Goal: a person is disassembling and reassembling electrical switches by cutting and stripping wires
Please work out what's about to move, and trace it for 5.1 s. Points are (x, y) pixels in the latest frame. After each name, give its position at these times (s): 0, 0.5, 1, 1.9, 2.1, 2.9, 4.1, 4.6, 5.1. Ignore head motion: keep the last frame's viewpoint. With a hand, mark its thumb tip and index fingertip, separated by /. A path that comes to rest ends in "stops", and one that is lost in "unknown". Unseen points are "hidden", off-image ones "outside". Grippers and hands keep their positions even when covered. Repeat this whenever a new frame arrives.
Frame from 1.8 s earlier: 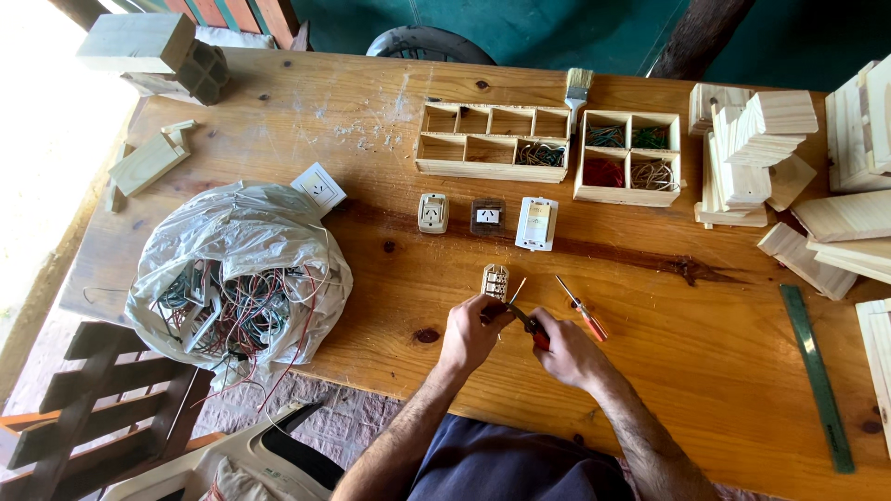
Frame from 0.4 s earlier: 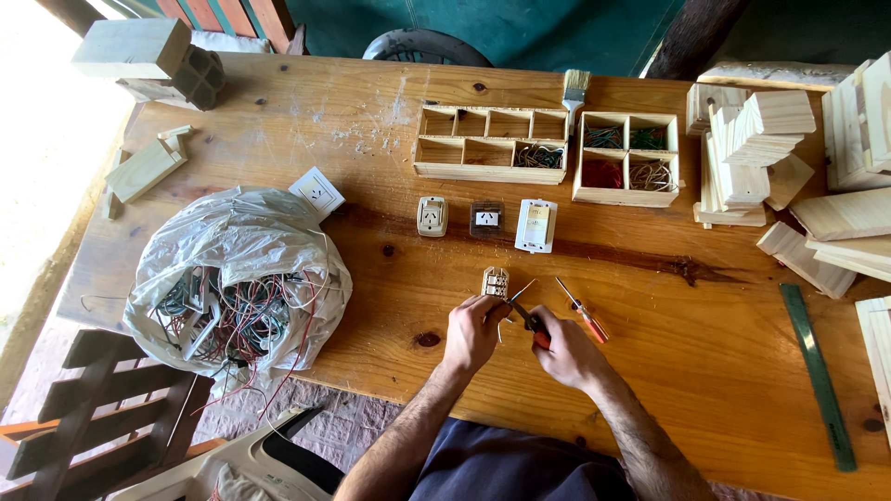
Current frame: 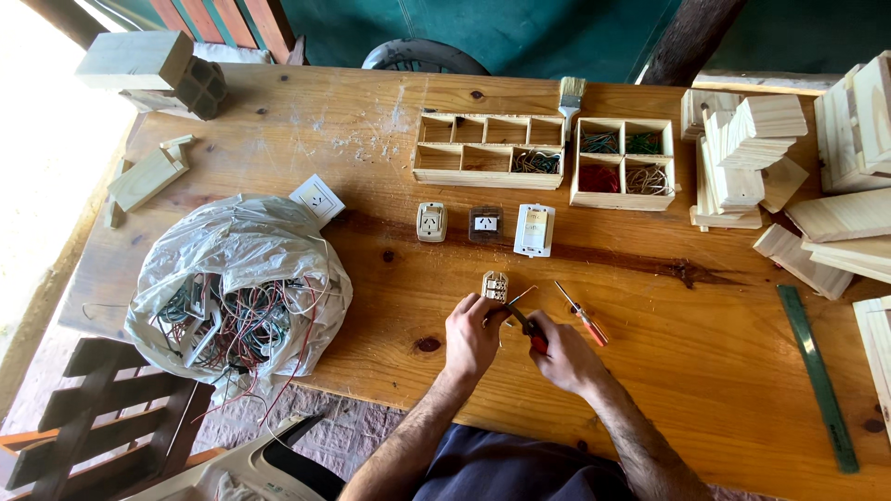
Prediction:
left hand: (507, 310)/(501, 310) (509, 317)/(506, 312) (506, 311)/(506, 312) (518, 314)/(511, 309) (518, 314)/(507, 313) (517, 308)/(502, 312) (528, 302)/(521, 287) (525, 300)/(521, 294) (526, 300)/(514, 298)

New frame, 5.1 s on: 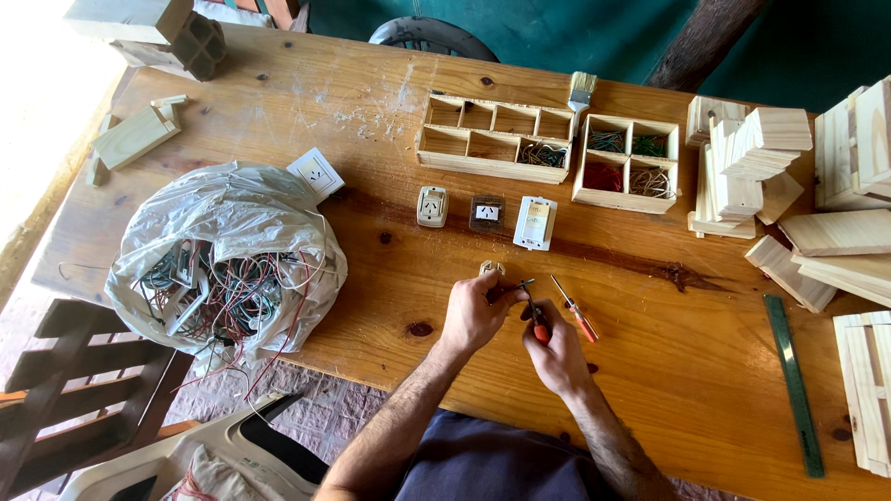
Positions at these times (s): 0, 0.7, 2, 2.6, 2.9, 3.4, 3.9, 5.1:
red-handled cutting pliers: (539, 323) (544, 321) (549, 312) (542, 321) (541, 323) (542, 348) stops
short piece of wire: (514, 287) (505, 285) (503, 289) (493, 295) (489, 295) (495, 295) (491, 284) (492, 284)
left hand: (526, 291)/(514, 289) (531, 300)/(506, 294) (515, 294)/(507, 292) (494, 281)/(494, 279) (487, 281)/(483, 278) (497, 305)/(488, 286) (493, 308)/(481, 295) (491, 306)/(486, 296)
right hand: (529, 332)/(524, 320) (537, 333)/(529, 315) (541, 333)/(539, 318) (535, 335)/(551, 309) (529, 334)/(554, 307) (503, 300)/(506, 288) (494, 275)/(495, 273) (492, 272)/(497, 265)

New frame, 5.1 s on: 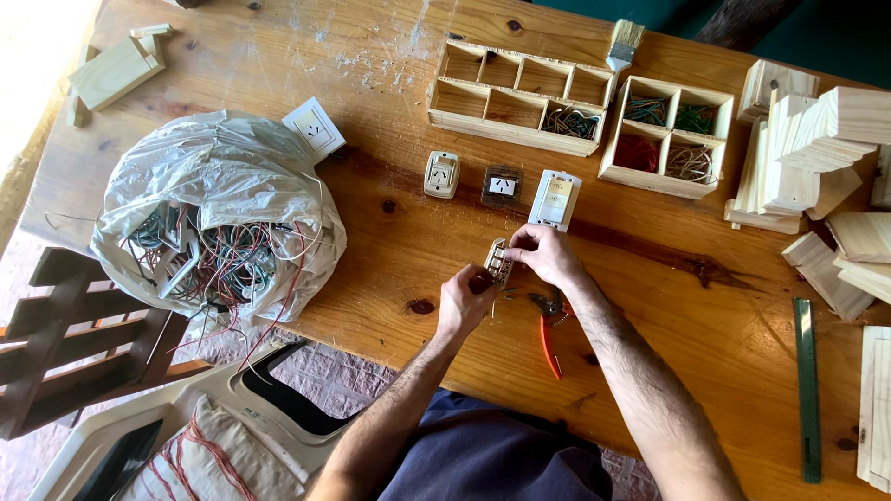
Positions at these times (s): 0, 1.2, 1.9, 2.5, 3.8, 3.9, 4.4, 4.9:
short piece of wire: (501, 266) (509, 272) (513, 288) (520, 301) (523, 313) (521, 313) (519, 307) (520, 300)
left hand: (499, 289)/(493, 278) (496, 293)/(495, 281) (505, 294)/(509, 282) (521, 306)/(522, 298) (515, 320)/(519, 315) (513, 320)/(517, 314) (509, 317)/(513, 308) (515, 313)/(518, 302)
right hand: (502, 253)/(508, 245) (517, 269)/(511, 256) (520, 293)/(521, 289) (529, 309)/(529, 305) (528, 320)/(531, 319) (526, 320)/(529, 318) (516, 314)/(519, 311) (519, 305)/(522, 302)

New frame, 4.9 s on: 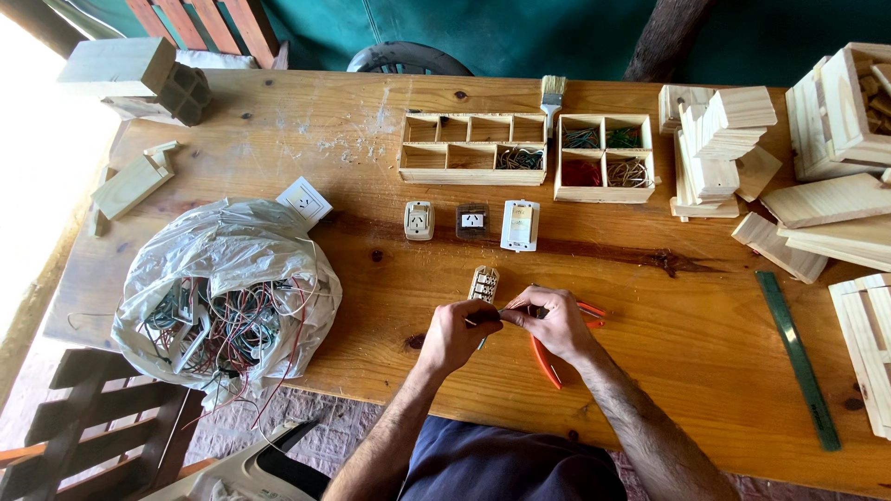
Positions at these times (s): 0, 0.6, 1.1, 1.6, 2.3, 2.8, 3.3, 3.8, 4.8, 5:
left hand: (499, 326)/(499, 315) (509, 327)/(503, 317) (507, 323)/(504, 316) stops

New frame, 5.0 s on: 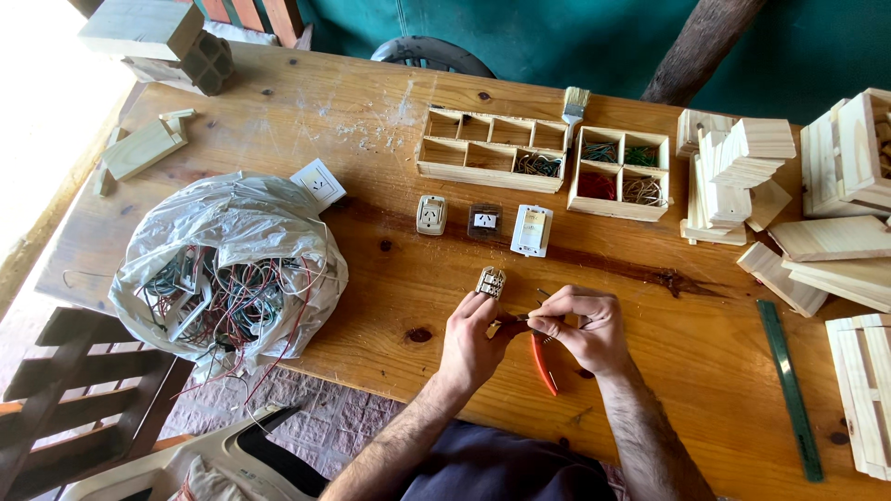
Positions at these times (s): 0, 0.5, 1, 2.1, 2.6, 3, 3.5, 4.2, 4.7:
short piece of wire: (523, 319) (524, 317) (525, 310) (526, 307) (518, 302) (517, 304) (512, 301) stops
left hand: (523, 320)/(508, 319) (527, 322)/(517, 319) (532, 312)/(512, 311) (528, 314)/(525, 305) (523, 306)/(510, 304) (521, 314)/(517, 301) (515, 307)/(500, 303) stops
right hand: (524, 320)/(531, 318) (524, 320)/(532, 315) (528, 305)/(533, 304) (527, 305)/(533, 310) (517, 301)/(524, 308) (514, 297)/(522, 304) (512, 294)/(519, 304) (511, 289)/(517, 295) (508, 287)/(514, 294)

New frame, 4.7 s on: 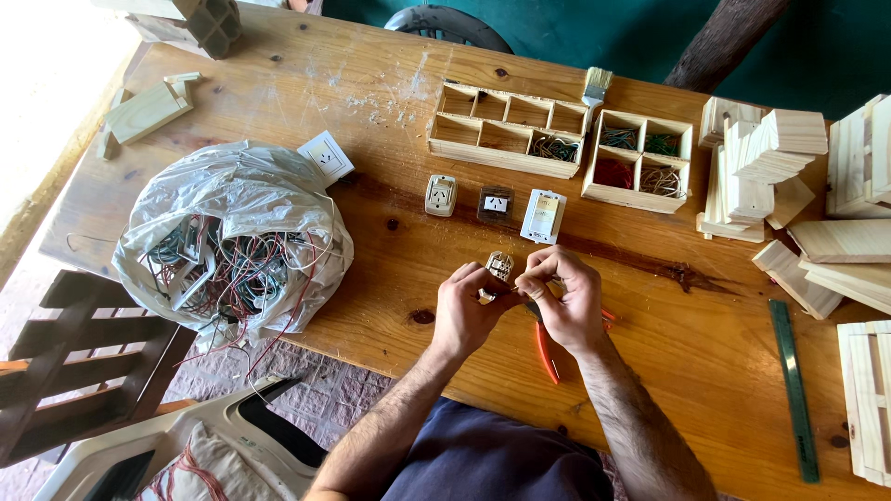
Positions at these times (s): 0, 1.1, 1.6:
short piece of wire: (514, 288) (492, 298) (487, 288)
left hand: (523, 295)/(507, 291) (505, 280)/(495, 289) (490, 272)/(488, 280)
right hand: (517, 275)/(523, 283) (491, 308)/(488, 307) (491, 310)/(487, 311)

